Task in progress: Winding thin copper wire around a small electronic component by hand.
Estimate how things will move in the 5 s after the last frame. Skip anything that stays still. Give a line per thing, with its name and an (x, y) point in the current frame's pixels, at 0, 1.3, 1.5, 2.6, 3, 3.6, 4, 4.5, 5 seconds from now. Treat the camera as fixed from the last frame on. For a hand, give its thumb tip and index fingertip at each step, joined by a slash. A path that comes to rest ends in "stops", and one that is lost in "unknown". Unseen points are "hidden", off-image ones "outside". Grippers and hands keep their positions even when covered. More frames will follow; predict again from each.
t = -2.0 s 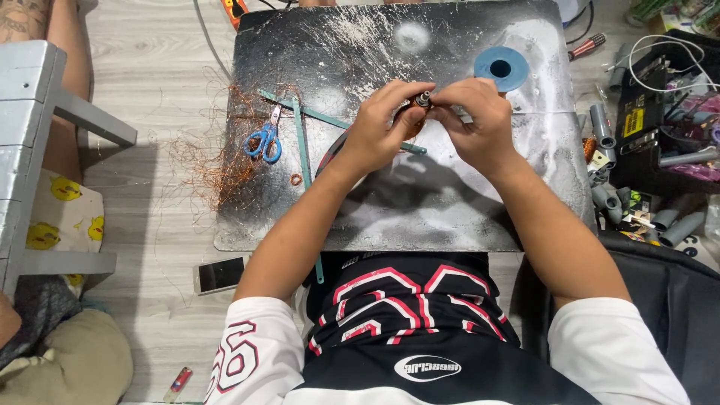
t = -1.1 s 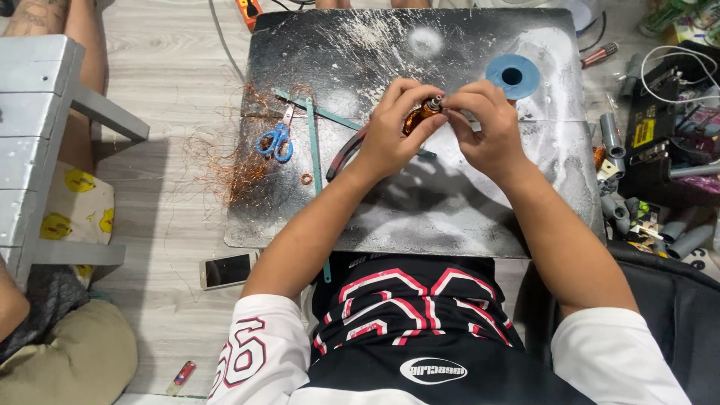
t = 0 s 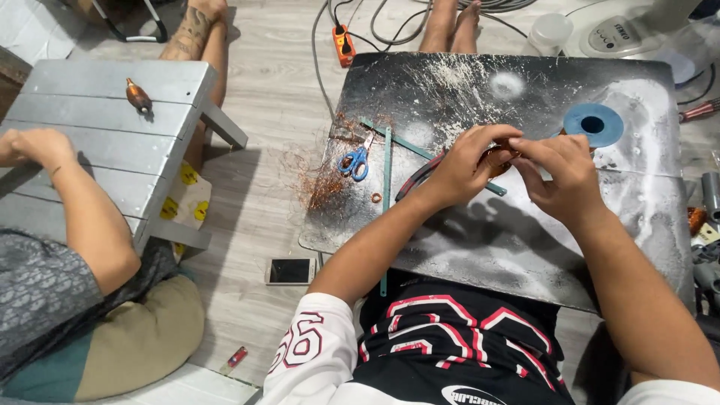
right hand: (519, 157)/(514, 143) (523, 156)/(519, 148) (523, 156)/(520, 149) (519, 155)/(518, 147) (519, 154)/(518, 146) (522, 157)/(521, 146) (521, 156)/(520, 146) (520, 153)/(523, 140) (527, 152)/(527, 133)

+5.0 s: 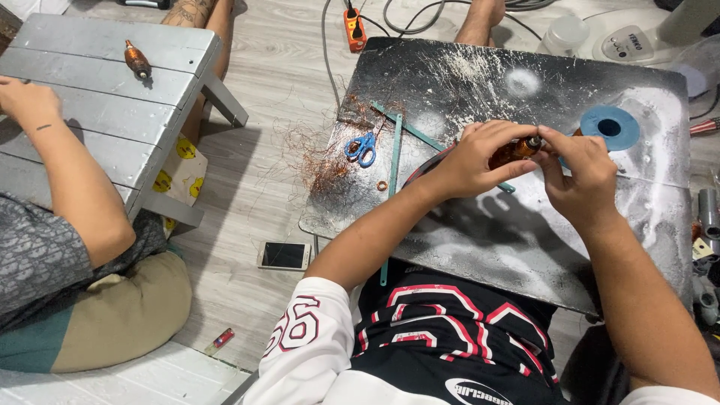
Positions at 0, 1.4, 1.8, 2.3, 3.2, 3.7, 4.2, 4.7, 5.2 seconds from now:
left hand: (531, 166)/(538, 133) (525, 158)/(531, 131) (527, 159)/(530, 135) (529, 151)/(537, 128) (519, 150)/(534, 129) (534, 165)/(534, 136) (530, 159)/(530, 134) (522, 158)/(531, 131) (516, 150)/(532, 128)
right hand: (542, 149)/(543, 129) (540, 151)/(539, 131) (539, 150)/(539, 130) (543, 149)/(542, 129) (538, 149)/(533, 128) (543, 148)/(531, 126) (549, 143)/(518, 129) (535, 155)/(524, 135) (536, 147)/(531, 125)

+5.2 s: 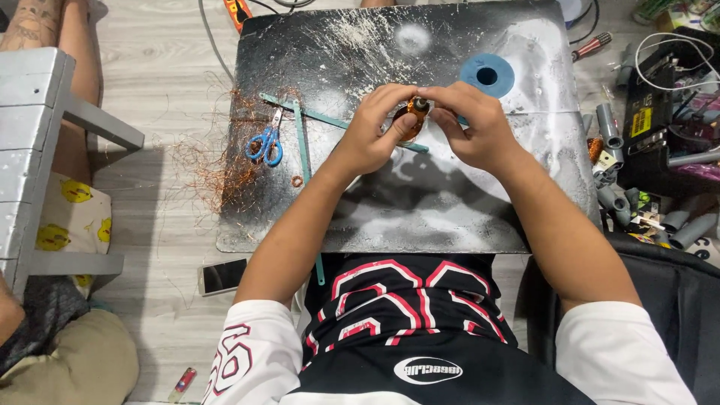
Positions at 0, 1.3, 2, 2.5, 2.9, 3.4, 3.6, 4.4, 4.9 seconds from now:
copper-wound motor armature: (412, 117) (414, 114) (410, 123) (413, 126) (413, 129) (409, 127) stops
left hand: (416, 117)/(426, 91) (419, 112)/(422, 88) (406, 101)/(417, 82) (408, 104)/(423, 85) (418, 107)/(422, 86) (407, 101)/(421, 82) (406, 100)/(420, 82) (406, 99)/(419, 84) (414, 104)/(416, 80)

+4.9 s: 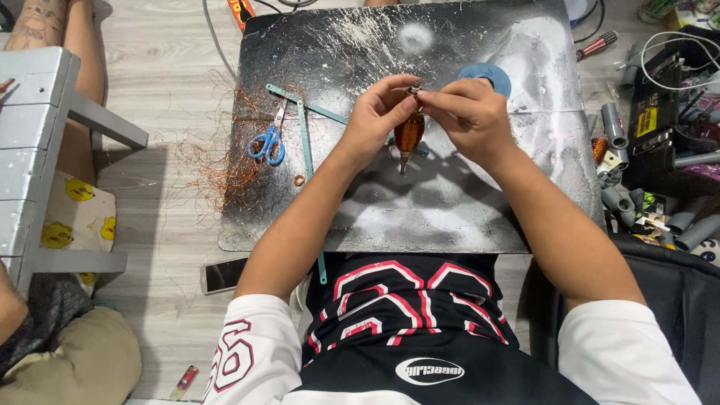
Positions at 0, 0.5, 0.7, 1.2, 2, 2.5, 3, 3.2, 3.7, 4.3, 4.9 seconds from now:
left hand: (417, 103)/(419, 79) (410, 97)/(422, 85) (410, 98)/(422, 86) (418, 105)/(422, 85) (411, 97)/(420, 81) (417, 98)/(423, 78) (405, 91)/(412, 64) (405, 92)/(418, 74) (411, 95)/(416, 77) (404, 91)/(414, 78) (400, 89)/(412, 75)
right hand: (426, 106)/(421, 98) (434, 102)/(420, 94) (429, 103)/(420, 91) (429, 103)/(423, 94) (428, 104)/(422, 92) (427, 100)/(422, 89) (427, 101)/(422, 82) (428, 100)/(423, 81) (427, 97)/(423, 85) (427, 99)/(421, 82) (424, 97)/(419, 76)

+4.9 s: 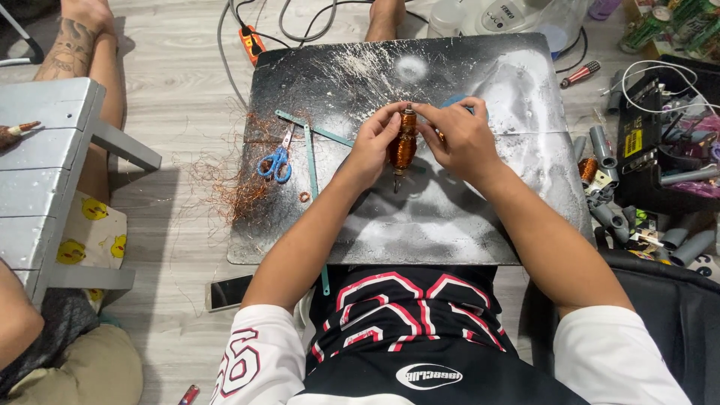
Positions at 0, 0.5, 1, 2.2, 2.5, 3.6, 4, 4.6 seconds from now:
blue spool of copper wire: (461, 111) (461, 111) (460, 111) (453, 118) stops

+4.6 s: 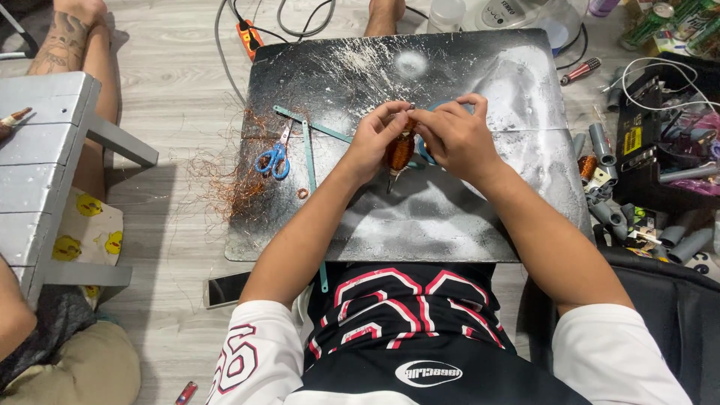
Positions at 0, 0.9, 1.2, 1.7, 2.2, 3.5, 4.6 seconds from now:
left hand: (404, 115)/(411, 107) (409, 121)/(410, 110) (405, 118)/(408, 109) (402, 118)/(412, 112) (412, 131)/(406, 119) (405, 124)/(409, 110) (410, 124)/(411, 121)
right hand: (418, 121)/(410, 110) (416, 123)/(409, 111) (414, 124)/(408, 112) (413, 127)/(406, 107) (409, 128)/(406, 115) (415, 129)/(407, 114) (411, 133)/(407, 122)

